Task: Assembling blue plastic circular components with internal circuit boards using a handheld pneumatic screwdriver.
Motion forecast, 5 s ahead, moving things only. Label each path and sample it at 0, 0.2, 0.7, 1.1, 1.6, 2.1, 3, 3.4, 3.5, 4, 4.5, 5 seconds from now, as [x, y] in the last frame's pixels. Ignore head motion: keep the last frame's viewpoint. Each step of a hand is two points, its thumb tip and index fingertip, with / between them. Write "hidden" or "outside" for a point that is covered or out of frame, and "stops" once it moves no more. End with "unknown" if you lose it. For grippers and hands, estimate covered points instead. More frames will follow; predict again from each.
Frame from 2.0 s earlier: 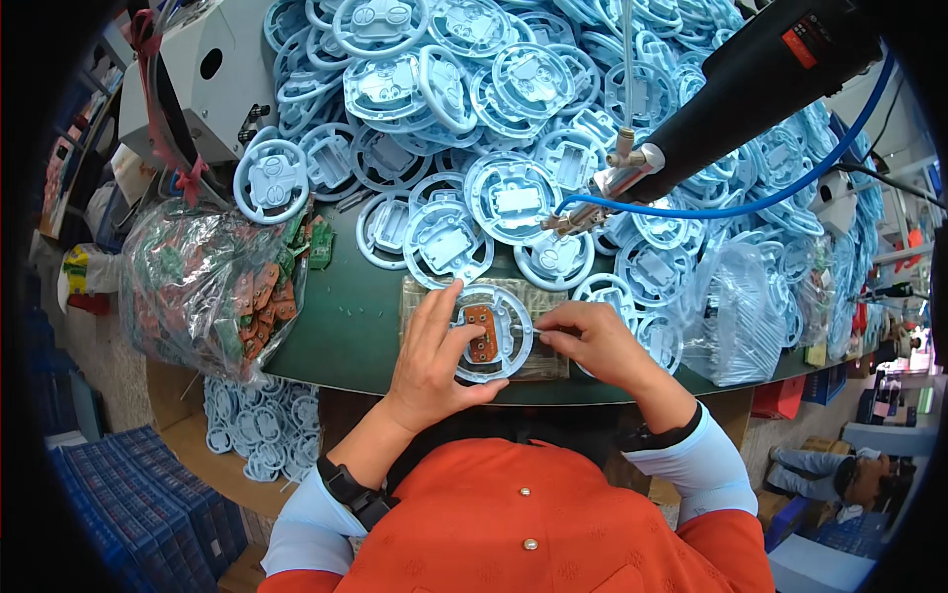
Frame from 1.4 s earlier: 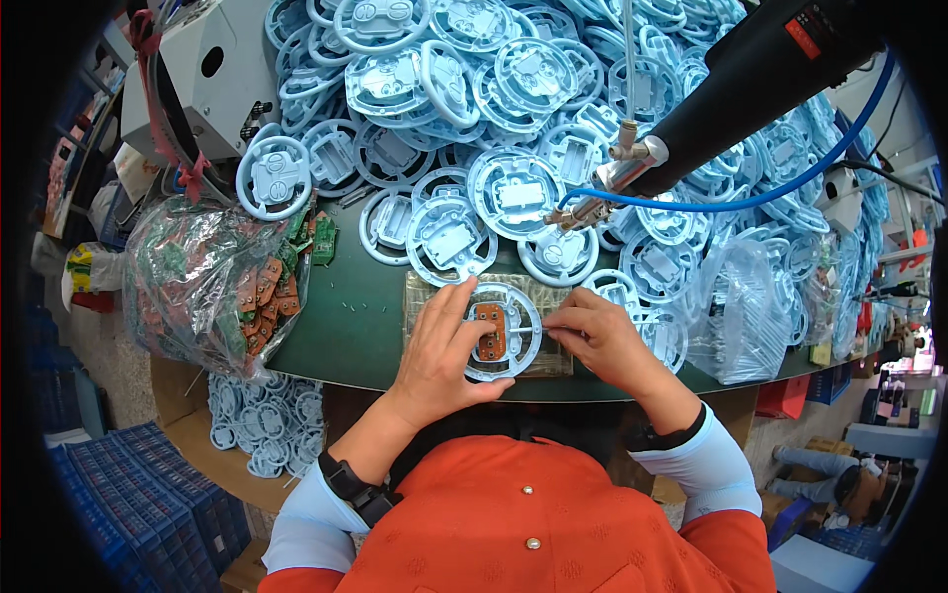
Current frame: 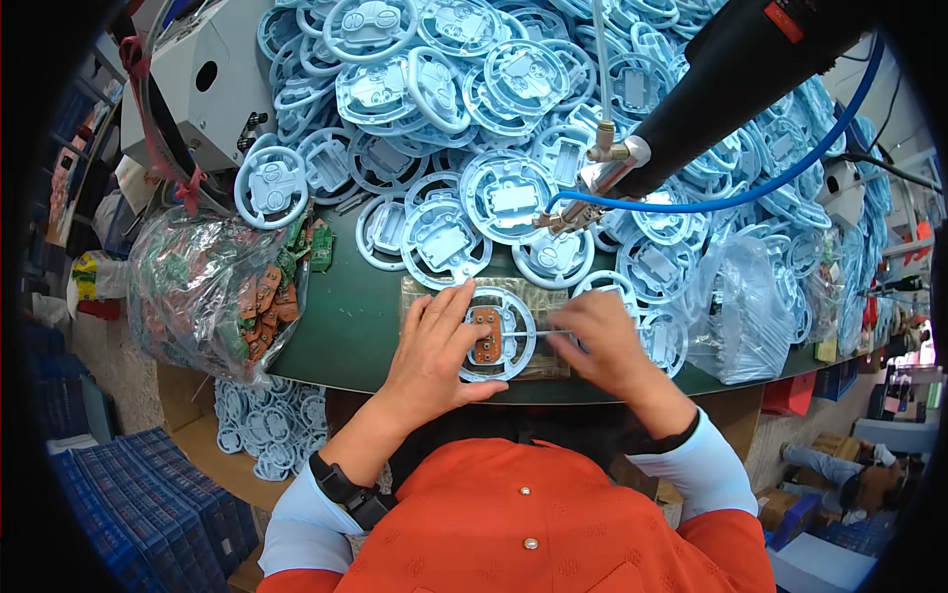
black pneumatic screwdriver: [718, 96] [718, 96] [767, 128] [732, 174] [738, 187] [755, 102] [661, 103] [762, 227] [753, 224] [739, 208] [832, 242] [750, 206]
blue wheel shell with circuit board: [493, 335] [491, 334] [491, 334] [491, 336] [491, 336] [491, 337] [489, 338] [492, 312] stops
thin light blue rod: [542, 332] [576, 340] stops
left hand: [496, 386]/[486, 329] [494, 383]/[485, 329] [499, 383]/[487, 327] [503, 380]/[493, 325] [500, 383]/[488, 318] [488, 385]/[486, 330] [489, 382]/[490, 325] [493, 360]/[497, 302] stops
right hand: [560, 334]/[558, 323] [693, 185]/[729, 122] [670, 132]/[678, 24] [600, 205]/[631, 69] [575, 229]/[624, 109] [600, 134]/[638, 20] [554, 133]/[591, 46] [598, 239]/[650, 97] [589, 238]/[639, 100] [580, 226]/[628, 118] [661, 243]/[709, 92] [596, 229]/[644, 113]

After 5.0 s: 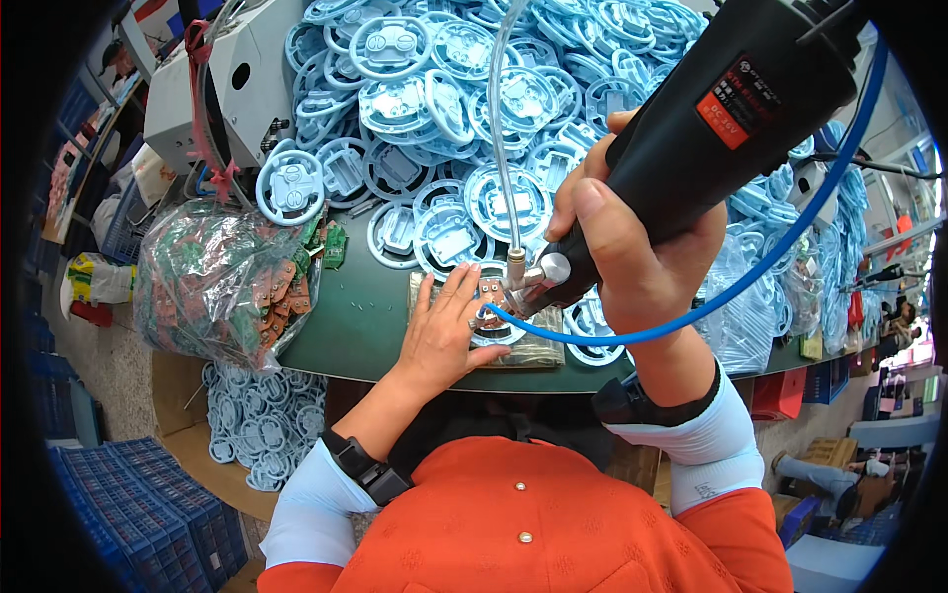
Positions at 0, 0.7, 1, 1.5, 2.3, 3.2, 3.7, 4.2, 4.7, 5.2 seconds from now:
black pneumatic screwdriver: [681, 156] [756, 142] [698, 158] [684, 164] [737, 88] [683, 100] stops
blue wheel shell with circuit board: [490, 304] [494, 304] [493, 304] [491, 305] [507, 318] [509, 320] [495, 307] [476, 337] stops
blue steering wheel cover: [447, 107] [447, 107] [447, 107] [447, 107] [447, 107] [430, 144] [527, 345] [659, 317] [493, 330] [487, 335]
left hand: [500, 351]/[491, 295] [495, 342]/[482, 297] [493, 345]/[484, 299] [494, 345]/[486, 301] [429, 286]/[419, 269] [404, 171]/[397, 174] [493, 358]/[482, 351] [446, 336]/[441, 321] [453, 326]/[461, 317] [452, 329]/[464, 319]
right hand: [584, 189]/[614, 113] [756, 114]/[739, 40] [616, 184]/[636, 98] [602, 190]/[625, 115] [684, 98]/[709, 63] [531, 323]/[554, 273] [529, 396]/[548, 301] [603, 363]/[685, 276] [509, 385]/[498, 292] [497, 388]/[493, 293]

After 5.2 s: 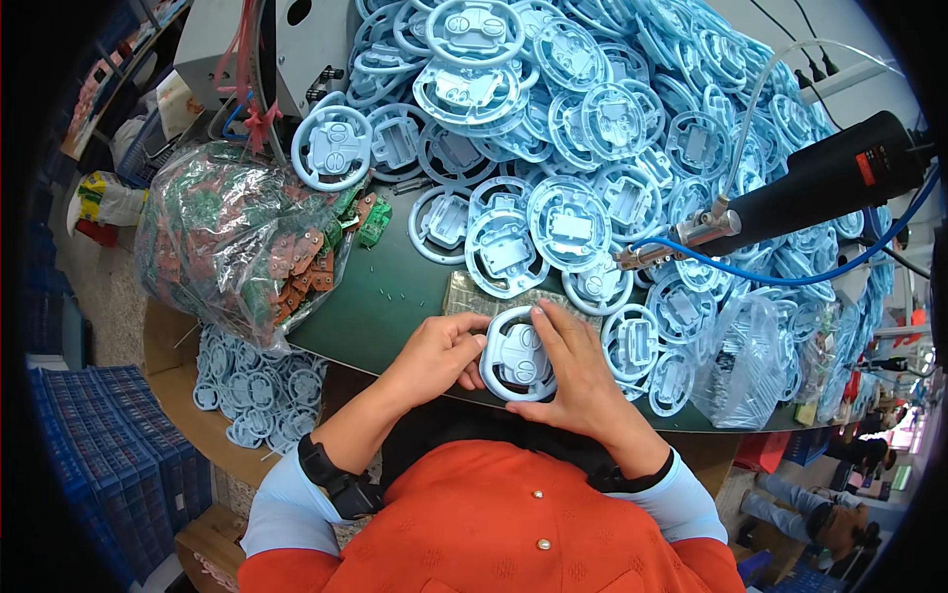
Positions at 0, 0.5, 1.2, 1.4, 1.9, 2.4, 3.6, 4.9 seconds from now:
black pneumatic screwdriver: [800, 193] [800, 193] [808, 173] [838, 186] [791, 200] [771, 198] [870, 276] [842, 297]
blue wheel shell with circuit board: [517, 356] [515, 355] [538, 349] [532, 351] [531, 353] [530, 351] [534, 350] [537, 327]
left hand: [485, 339]/[497, 328] [486, 341]/[496, 328] [490, 355]/[506, 341] [493, 378]/[505, 348] [506, 396]/[521, 341] [509, 396]/[512, 326] [514, 387]/[512, 307] [536, 378]/[553, 296]
right hand: [518, 406]/[538, 311] [513, 406]/[534, 313] [777, 202]/[780, 158] [783, 172]/[790, 113] [711, 194]/[729, 120] [693, 201]/[717, 133] [855, 228]/[845, 145] [746, 285]/[779, 209]

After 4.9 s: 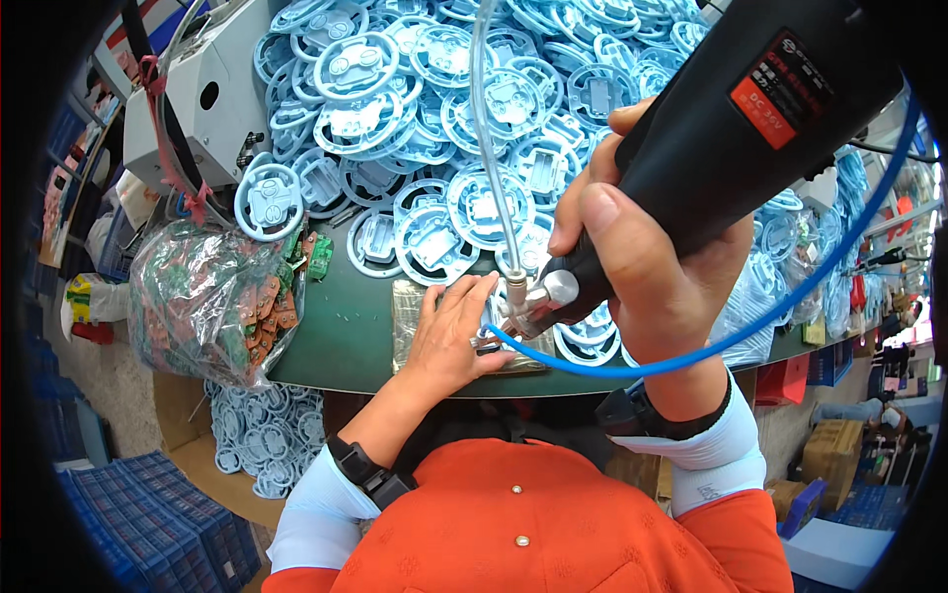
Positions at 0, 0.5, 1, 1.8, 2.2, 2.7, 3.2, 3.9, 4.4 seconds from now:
black pneumatic screwdriver: [704, 160] [701, 184] [725, 152] [786, 164] [732, 144] [702, 161] [779, 179] [680, 237] [643, 226]
left hand: [502, 364]/[494, 281] [496, 358]/[495, 282] [514, 351]/[527, 321] [486, 294]/[484, 276] [518, 355]/[525, 308] [520, 353]/[530, 316] [503, 373]/[487, 306] [493, 363]/[481, 293] [499, 361]/[480, 295]
right hand: [588, 197]/[612, 110] [590, 222]/[615, 142] [646, 160]/[665, 103] [833, 111]/[786, 34] [676, 132]/[682, 81] [632, 163]/[644, 111] [754, 137]/[735, 58] [579, 271]/[599, 155] [530, 284]/[554, 190]

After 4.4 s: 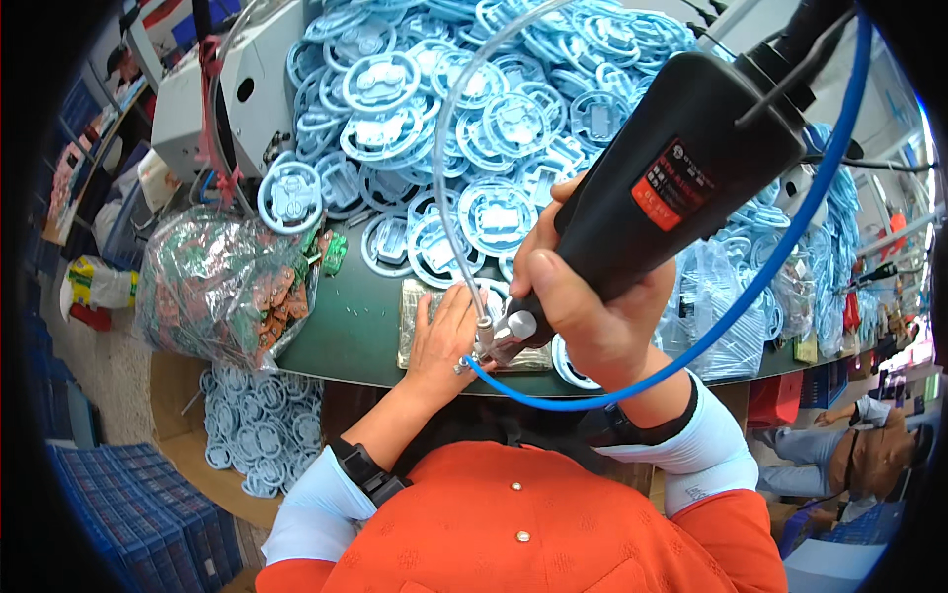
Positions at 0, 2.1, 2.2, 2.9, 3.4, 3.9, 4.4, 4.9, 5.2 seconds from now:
black pneumatic screwdriver: [630, 215] [651, 127] stops
blue wheel shell: hidden [573, 331] [588, 330] [625, 343] [535, 343] [516, 329] [490, 321] stops
small brown and green circuit board: [333, 255] [333, 255] [333, 255] [339, 247] [446, 327] stops
left hand: [498, 361]/[484, 296] [388, 304]/[384, 281] [347, 321]/[340, 303] [343, 267]/[333, 247] [430, 344]/[439, 335] [436, 339]/[439, 320] [438, 330]/[440, 314] stops
right hand: [536, 259]/[558, 184] [579, 371]/[582, 357] [594, 370]/[602, 359] [635, 371]/[640, 364] [571, 347]/[576, 338] [563, 362]/[555, 329] [528, 365]/[517, 343] [530, 363]/[521, 339] [530, 356]/[522, 332]

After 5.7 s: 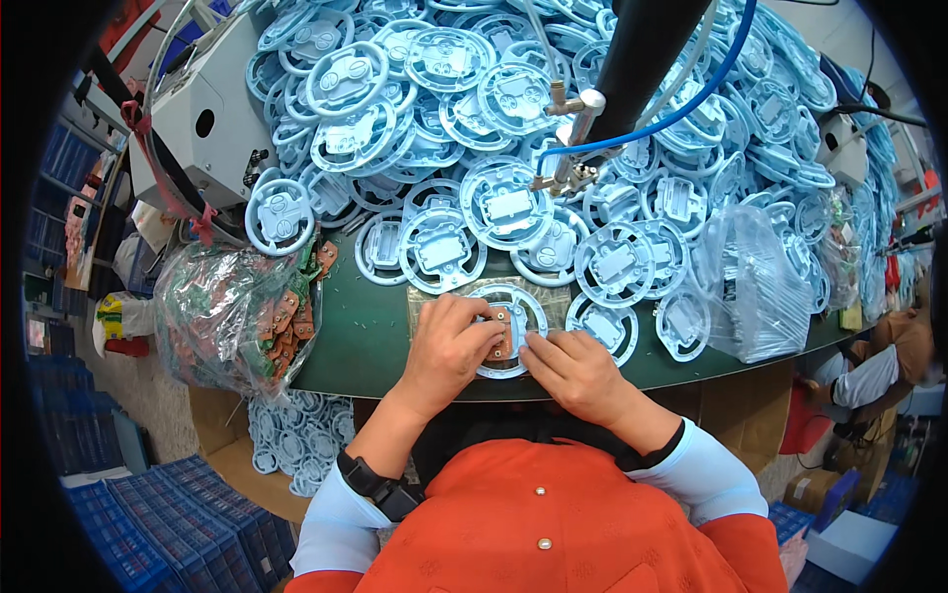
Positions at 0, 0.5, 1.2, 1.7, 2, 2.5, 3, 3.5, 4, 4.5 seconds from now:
blue wheel shell: [504, 331] [504, 332] [348, 327] [405, 348] [472, 343] [498, 330] [501, 331] stops
small brown and green circuit board: [498, 335] [501, 332] [337, 329] [384, 353] [457, 345] [508, 329] [502, 330] stops
thin light blue rod: hidden hidden hidden hidden hidden hidden hidden hidden [571, 335] [546, 338]
left hand: [496, 338]/[500, 327] [498, 345]/[499, 326] [379, 363]/[338, 323] [425, 392]/[395, 344] [477, 389]/[464, 340] [496, 377]/[493, 330] [503, 376]/[497, 326] [511, 379]/[500, 324] stops
right hand: [540, 371]/[530, 350] [542, 373]/[531, 352] [485, 339]/[483, 330] [542, 292]/[534, 287] [727, 167]/[756, 136] [769, 321]/[775, 316] [749, 279]/[750, 280] [758, 282]/[757, 277] [586, 345]/[568, 325] [571, 345]/[555, 332]

